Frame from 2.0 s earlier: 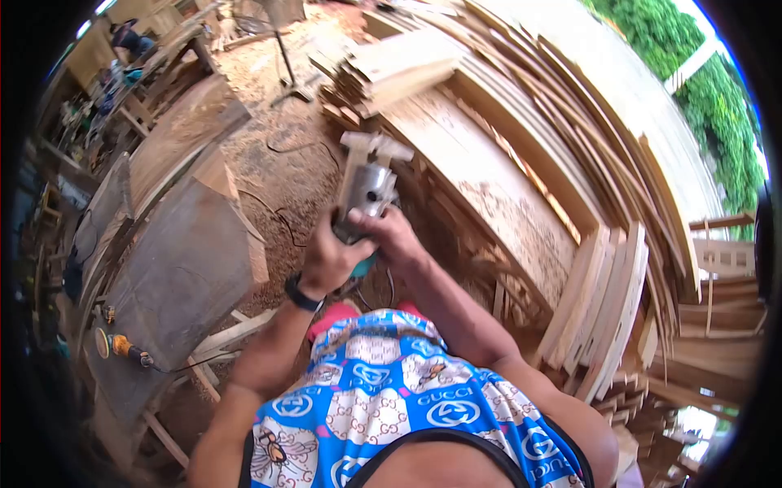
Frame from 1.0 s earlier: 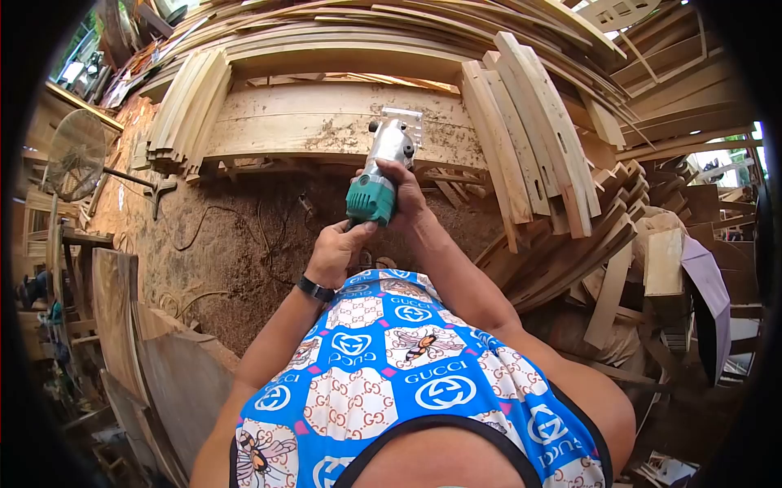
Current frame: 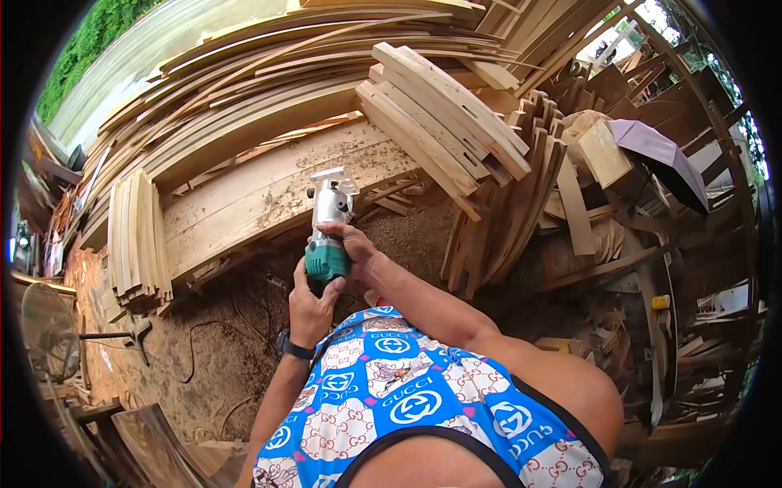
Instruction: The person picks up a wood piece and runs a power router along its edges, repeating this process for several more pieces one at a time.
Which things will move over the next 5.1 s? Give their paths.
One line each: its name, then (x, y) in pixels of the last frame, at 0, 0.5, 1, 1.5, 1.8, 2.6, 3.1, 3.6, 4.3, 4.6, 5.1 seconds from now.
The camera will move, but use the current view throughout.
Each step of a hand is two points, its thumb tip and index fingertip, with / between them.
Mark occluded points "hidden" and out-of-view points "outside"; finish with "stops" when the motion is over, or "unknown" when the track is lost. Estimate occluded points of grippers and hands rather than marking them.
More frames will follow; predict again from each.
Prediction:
teal and silver trim router: (329, 228) (329, 237) (307, 258) (281, 255) (316, 239) (361, 180) (353, 184) (352, 178) (343, 185) (319, 189) (226, 201)
pale wooden slat: hidden hidden hidden hidden hidden (148, 237) (147, 230) (150, 226) (150, 222) (151, 222) (158, 223)
small bundle of pale wooden slats: hidden hidden hidden hidden hidden (158, 239) (157, 234) (163, 235) (163, 231) (167, 231) (177, 235)
left hand: (334, 273)/(303, 251) (314, 259)/(334, 251) (296, 294)/(338, 267) (288, 273)/(301, 268) (323, 245)/(327, 248) (161, 308)/(167, 305) (166, 302)/(169, 295) (182, 291)/(183, 284) (142, 266)/(150, 267) (133, 227)/(140, 223) (140, 229)/(161, 221)
right hand: (321, 223)/(313, 229) (331, 237)/(307, 238) (319, 253)/(276, 250) (319, 256)/(285, 243) (322, 232)/(290, 230) (346, 185)/(350, 170) (339, 183)/(348, 163) (340, 178)/(347, 159) (330, 183)/(341, 159) (308, 190)/(316, 167) (233, 181)/(218, 187)

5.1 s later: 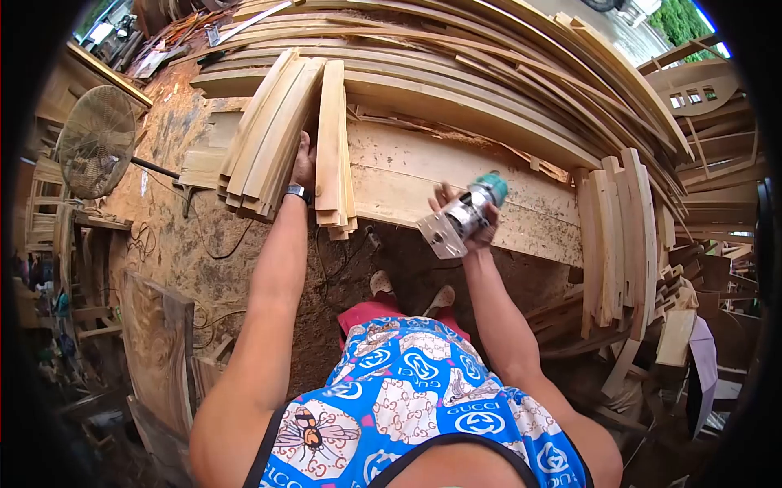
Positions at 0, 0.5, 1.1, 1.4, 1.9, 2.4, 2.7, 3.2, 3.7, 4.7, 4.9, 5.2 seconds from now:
teal and silver trim router: (468, 212) (385, 169) (382, 170) (379, 170) (452, 200) (500, 210) (508, 195) (509, 195) (509, 197) (569, 188) (579, 206) (596, 225)
pale wooden slat: (330, 137) (331, 136) (331, 139) (333, 141) (428, 170) (482, 185) (485, 175) (485, 175) (485, 175) (529, 173) stops
small bundle of pale wooden slats: (343, 165) (342, 152) (343, 156) (345, 160) (418, 171) (470, 182) (475, 176) (477, 177) (479, 177) (488, 193) stops
left hand: (304, 130)/(333, 135) (307, 135)/(332, 132) (310, 131)/(340, 135) (310, 133)/(342, 139) (408, 153)/(435, 180) (468, 174)/(481, 189) (467, 165)/(485, 176) (468, 170)/(484, 176) (469, 165)/(483, 175) (540, 230)/(529, 193) (560, 217)/(555, 199) (613, 211)/(616, 193)
right hand: (492, 202)/(466, 188) (407, 158)/(381, 140) (402, 153)/(371, 150) (396, 151)/(376, 148) (465, 186)/(448, 179) (510, 196)/(495, 188) (515, 180)/(501, 177) (515, 180)/(501, 177) (517, 182)/(503, 178) (582, 172)/(566, 167) (577, 203)/(569, 189) (569, 231)/(573, 213)

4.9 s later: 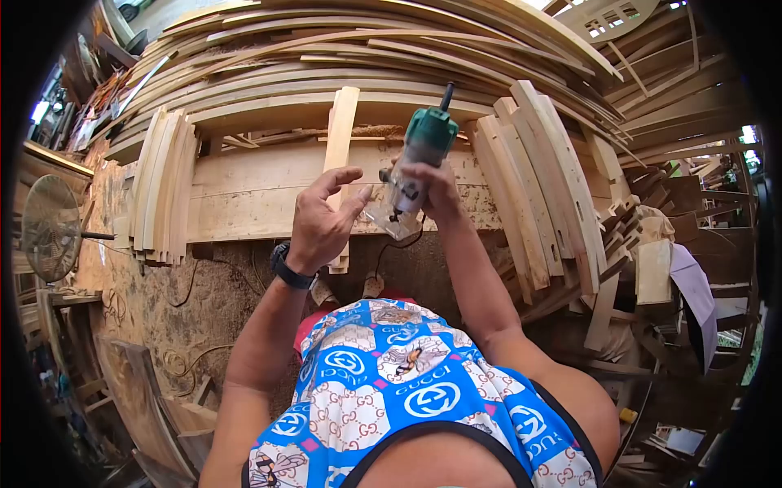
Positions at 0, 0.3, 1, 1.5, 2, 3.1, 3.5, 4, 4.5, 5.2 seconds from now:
teal and silver trim router: (418, 165) (429, 181) (413, 163) (365, 61) (337, 52) (324, 59) (323, 58) (326, 55) (324, 61) (312, 96)
pale wooden slat: (340, 156) (340, 156) (340, 156) (332, 176) (331, 169) (330, 168) (326, 169) (329, 165) (326, 169) (332, 179)
left hand: (364, 189)/(360, 170) (427, 157)/(429, 133) (410, 130)/(407, 123) (340, 237)/(303, 217) (343, 230)/(320, 233) (339, 227)/(314, 219) (334, 228)/(311, 218) (335, 229)/(310, 216) (333, 228)/(310, 217) (341, 230)/(313, 216)
right hand: (408, 163)/(402, 151) (403, 199)/(410, 176) (384, 184)/(393, 162) (340, 69)/(352, 58) (314, 64)/(326, 50) (305, 75)/(313, 58) (304, 76)/(312, 57) (307, 72)/(315, 54) (304, 77)/(313, 58) (292, 109)/(301, 86)

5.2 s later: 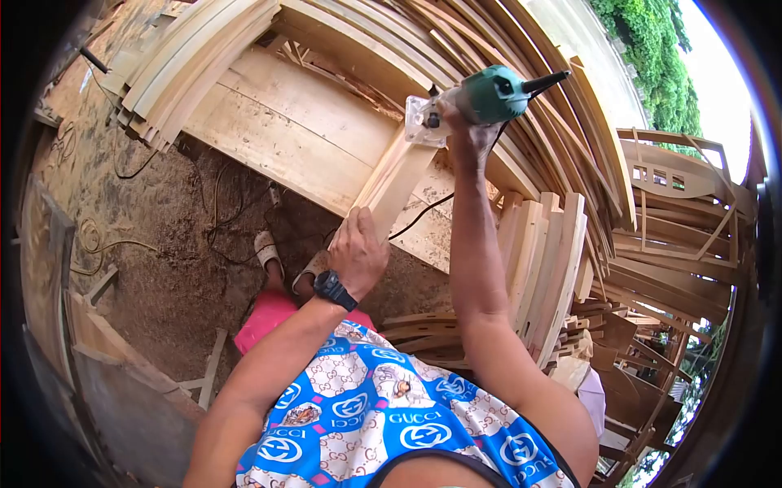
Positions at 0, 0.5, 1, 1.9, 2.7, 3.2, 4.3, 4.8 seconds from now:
teal and silver trim router: (474, 104) (448, 157) (481, 96) (442, 166) (438, 166) (423, 194) (433, 314) (424, 292)
pale wooden slat: (402, 178) (393, 192) (404, 177) (391, 215) (391, 208) (389, 202) (401, 186) (399, 190)
left hand: (383, 236)/(367, 206) (381, 237)/(362, 204) (381, 237)/(362, 203) (384, 234)/(366, 199) (454, 136)/(429, 122) (453, 141)/(435, 122) (436, 141)/(446, 112) (437, 134)/(443, 107)
right hand: (446, 97)/(468, 82) (406, 161)/(438, 129) (448, 94)/(474, 81) (409, 168)/(430, 147) (397, 171)/(425, 147) (379, 198)/(410, 170) (386, 301)/(435, 280) (388, 280)/(420, 265)

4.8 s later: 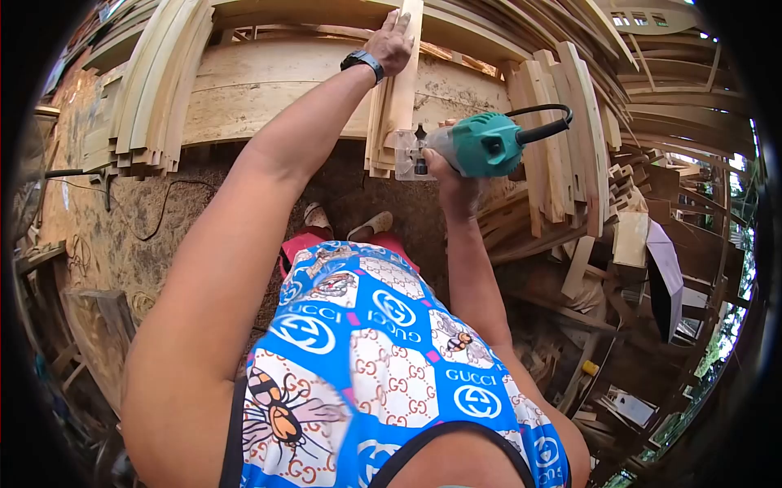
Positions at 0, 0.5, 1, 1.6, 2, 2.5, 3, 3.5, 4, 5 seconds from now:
teal and silver trim router: (466, 148) (463, 142) (458, 140) (455, 114) (458, 102) (457, 135) (454, 132) (456, 110) (459, 75) (457, 74)
pale wooden slat: (402, 90) (406, 89) (409, 87) (406, 83) (405, 80) (404, 82) (403, 83) (404, 75) (404, 63) (405, 61)
right hand: (428, 151)/(450, 126) (422, 143)/(448, 116) (421, 141)/(448, 112) (422, 112)/(444, 91) (422, 101)/(443, 89) (419, 142)/(442, 113) (414, 140)/(435, 111) (415, 115)/(435, 94) (422, 75)/(444, 65) (419, 72)/(438, 66)

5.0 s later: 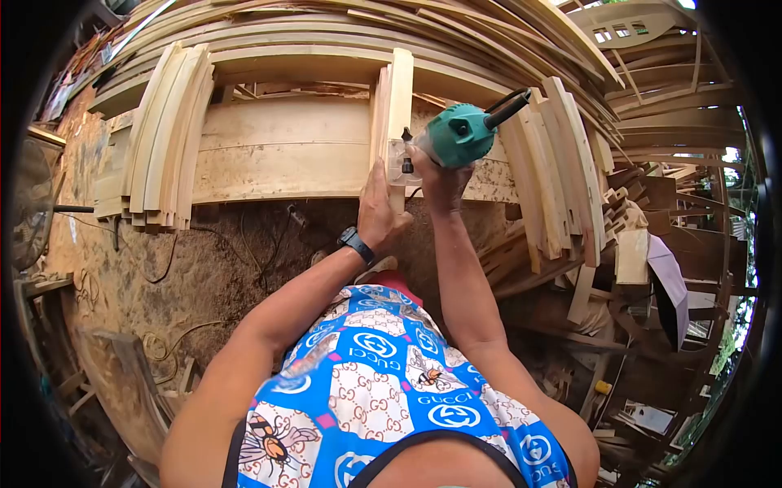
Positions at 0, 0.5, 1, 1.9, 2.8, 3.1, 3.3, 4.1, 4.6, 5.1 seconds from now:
teal and silver trim router: (446, 143) (448, 96) (447, 52) (454, 24) (536, 121) (541, 122) (535, 121) (462, 198) (450, 205) (448, 186)
pale wooden slat: (398, 127) (399, 130) (399, 131) (404, 126) (397, 106) (406, 131) (403, 132) (390, 142) (398, 144) (403, 140)
left hand: (401, 206)/(377, 154) (398, 207)/(376, 153) (399, 207)/(378, 154) (401, 205)/(384, 153) (410, 91)/(403, 88) (424, 100)/(401, 83) (409, 97)/(393, 82) (417, 89)/(399, 59) stops
right hand: (411, 144)/(429, 135) (417, 96)/(436, 86) (421, 51)/(438, 44) (435, 22)/(452, 17) (516, 117)/(528, 111) (523, 115)/(532, 112) (515, 117)/(525, 109) (428, 208)/(451, 187) (414, 212)/(433, 182) (411, 188)/(429, 166)

